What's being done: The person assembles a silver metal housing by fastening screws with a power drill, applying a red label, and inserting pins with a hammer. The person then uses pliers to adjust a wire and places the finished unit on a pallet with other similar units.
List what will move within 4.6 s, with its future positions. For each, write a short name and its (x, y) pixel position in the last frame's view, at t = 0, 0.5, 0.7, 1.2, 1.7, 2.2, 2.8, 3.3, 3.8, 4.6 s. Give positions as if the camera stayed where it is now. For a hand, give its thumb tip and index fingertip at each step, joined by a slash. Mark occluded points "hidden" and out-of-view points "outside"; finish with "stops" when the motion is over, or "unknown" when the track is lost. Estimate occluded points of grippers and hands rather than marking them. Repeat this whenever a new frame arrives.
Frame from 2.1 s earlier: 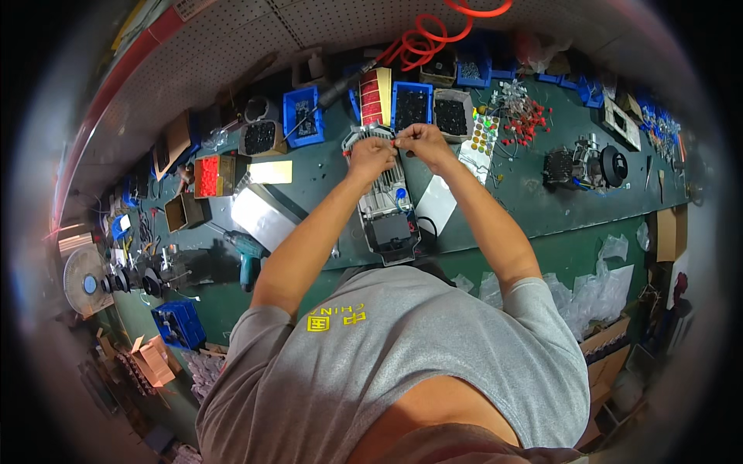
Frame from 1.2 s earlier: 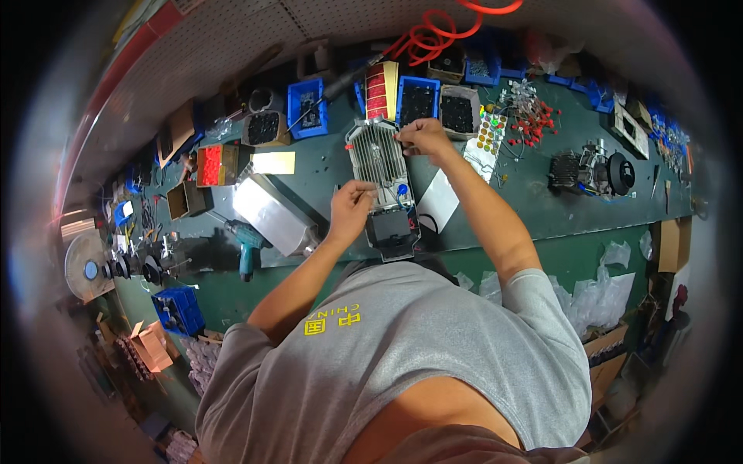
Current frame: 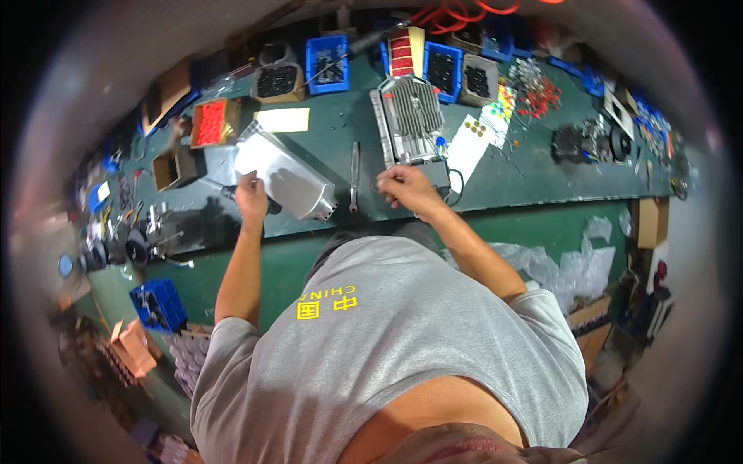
silver metal housing cover: (286, 174) (284, 177) (282, 177) (298, 168) (416, 137) stops
left hand: (259, 180)/(255, 172) (245, 144)/(237, 142) (245, 139)/(242, 141) (247, 109)/(253, 116) (398, 43)/(388, 47) (408, 57)/(394, 58) (401, 55)/(390, 55) (409, 63)/(405, 73) (407, 63)/(398, 75) (405, 64)/(400, 77)
right hand: (381, 183)/(380, 184) (332, 211)/(334, 213) (326, 212)/(328, 214) (351, 220)/(351, 221) (429, 220)/(422, 217) (431, 218)/(424, 218) (427, 214)/(419, 217) (421, 208)/(407, 215) (422, 209)/(409, 214) (427, 212)/(413, 217)

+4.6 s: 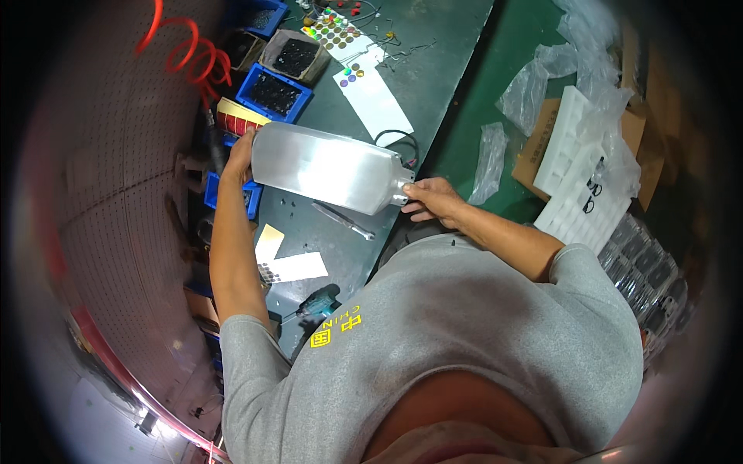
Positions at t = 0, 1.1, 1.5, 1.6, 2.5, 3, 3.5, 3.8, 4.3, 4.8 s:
silver metal housing cover: (325, 169) (342, 134) (346, 126) (347, 129) (316, 159) stops
teal cordless drill: (317, 306) (317, 308) (321, 301) (322, 302) (322, 300) (322, 302) (321, 303) (321, 302) (327, 328) (382, 331)
small black screws: hidden hidden hidden hidden hidden hidden hidden (241, 235) (373, 258) (409, 219)
left hand: (252, 128)/(267, 134) (346, 302)/(325, 309) (343, 297)/(325, 306) (344, 297)/(326, 307) (342, 295)/(328, 304) (345, 297)/(327, 306) (344, 296)/(326, 307) (343, 296)/(326, 305) (347, 314)/(339, 313) (401, 318)/(390, 308)
right hand: (406, 186)/(406, 196) (416, 167)/(419, 174) (427, 169)/(429, 187) (427, 170)/(427, 187) (336, 229)/(344, 231) (239, 237)/(234, 242) (232, 229)/(228, 231) (233, 234)/(227, 234) (361, 253)/(356, 253) (403, 210)/(404, 215)

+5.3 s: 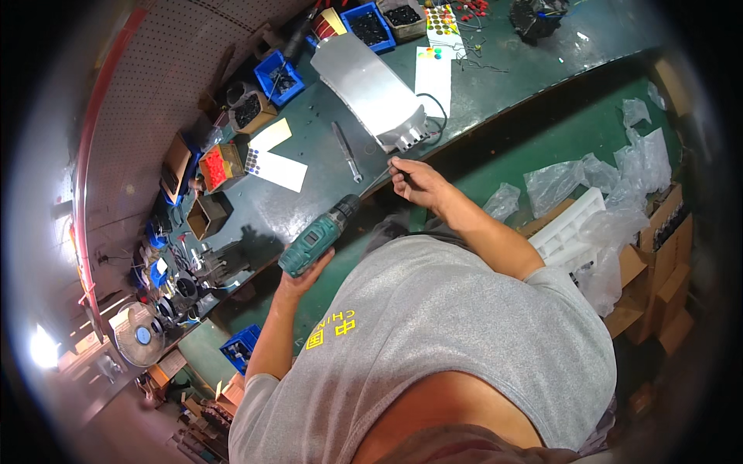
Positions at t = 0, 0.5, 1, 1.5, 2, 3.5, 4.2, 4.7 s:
teal cordless drill: (315, 240) (310, 215) (304, 198) (321, 137) (323, 134) (316, 151) (305, 117) (300, 100)
small black screws: (399, 173) (389, 162) hidden hidden hidden (450, 113) (402, 54) (382, 43)
left hand: (331, 253)/(327, 240) (327, 226)/(323, 213) (321, 213)/(318, 202) (323, 164)/(325, 142) (340, 161)/(333, 157) (337, 170)/(342, 159) (329, 122)/(330, 116) (327, 102)/(326, 104)
right hand: (396, 157)/(394, 163) (388, 150)/(387, 158) (411, 140)/(418, 154) (409, 139)/(412, 150) (408, 140)/(411, 150) (456, 101)/(450, 104) (397, 43)/(398, 51) (381, 36)/(377, 40)

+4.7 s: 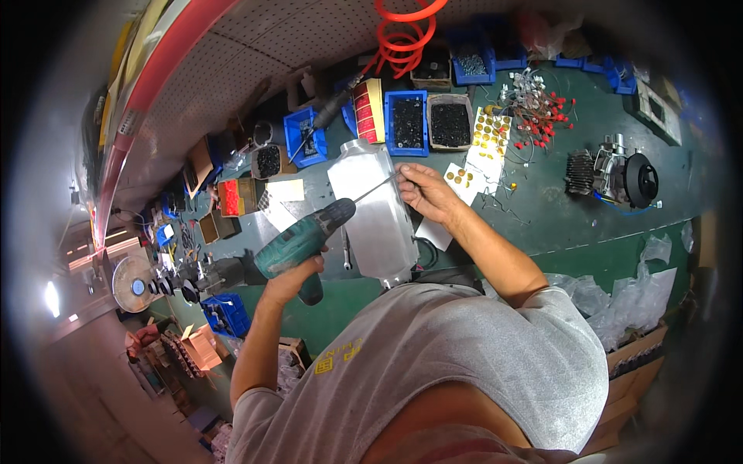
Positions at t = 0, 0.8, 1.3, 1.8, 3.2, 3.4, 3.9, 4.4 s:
teal cordless drill: (297, 242) (294, 173) (323, 140) (318, 133) (322, 315) (316, 317) (368, 290) (383, 279)
small black screws: (402, 177) (406, 167) hidden hidden (425, 281) (420, 287) (417, 251) hidden
left hand: (318, 258)/(321, 247) (310, 195)/(309, 190) (319, 166)/(330, 147) (325, 167)/(323, 161) (335, 333)/(337, 320) (328, 335)/(332, 322) (352, 309)/(357, 292) (362, 298)/(372, 278)
right hand: (405, 168)/(399, 171) (404, 153)/(397, 155) (420, 176)/(413, 170) (420, 177)/(416, 173) (429, 277)/(425, 278) (424, 283)/(419, 282) (416, 258)/(415, 248) (439, 264)/(436, 254)

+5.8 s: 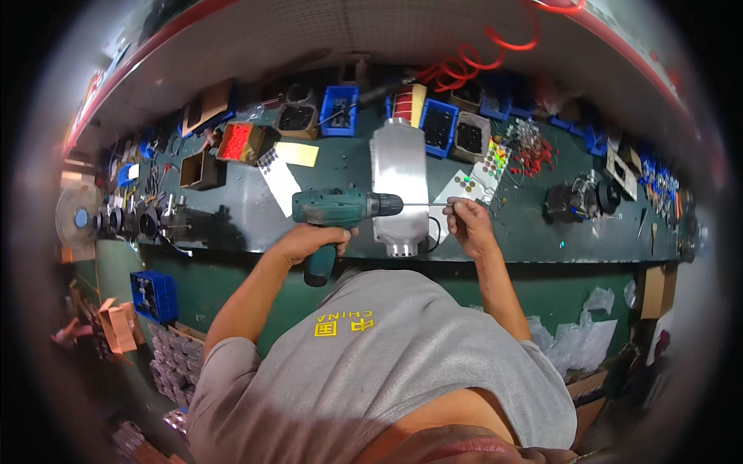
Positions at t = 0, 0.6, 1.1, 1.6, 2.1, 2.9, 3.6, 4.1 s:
teal cordless drill: (336, 210) (278, 156) (296, 128) (334, 86) (378, 85) (367, 86) (312, 145) (327, 231)
left hand: (349, 236)/(354, 230) (296, 173)/(301, 171) (309, 149)/(310, 149) (326, 109)/(334, 101) (352, 107)/(359, 100) (353, 106)/(356, 102) (321, 165)/(311, 155) (328, 248)/(313, 230)
right hand: (455, 202)/(447, 202) (447, 234)/(445, 244) (410, 259)/(419, 260) (409, 261)/(417, 259) (409, 261)/(414, 260) (406, 258)/(415, 258) (448, 215)/(467, 213) (448, 204)/(475, 201)

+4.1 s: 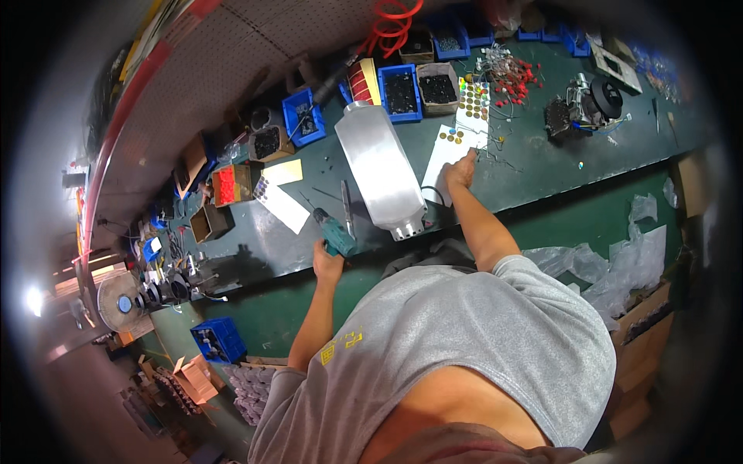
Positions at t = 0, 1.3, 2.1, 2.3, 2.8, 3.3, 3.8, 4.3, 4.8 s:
white sheet with a few round holographic stickers: (447, 160) (413, 170) (475, 201) (472, 207) (470, 209) (470, 223) (460, 230) (438, 265) (442, 229)
round holographic sticker: hidden hidden hidden hidden hidden (454, 163) (447, 167) (424, 176) (440, 179)
left hand: (343, 250)/(324, 238) (410, 171)/(406, 160) (456, 185)/(450, 174) (456, 187)/(449, 177) (459, 188)/(452, 176) (459, 203)/(445, 160) (452, 213)/(439, 171) (436, 248)/(429, 214) (428, 217)/(397, 190)
right hand: (446, 163)/(471, 149) (440, 176)/(448, 152) (461, 163)/(455, 163) (460, 163)/(454, 165) (460, 167)/(457, 167) (461, 159)/(457, 160) (450, 166)/(447, 156) (428, 174)/(423, 164) (446, 175)/(438, 164)

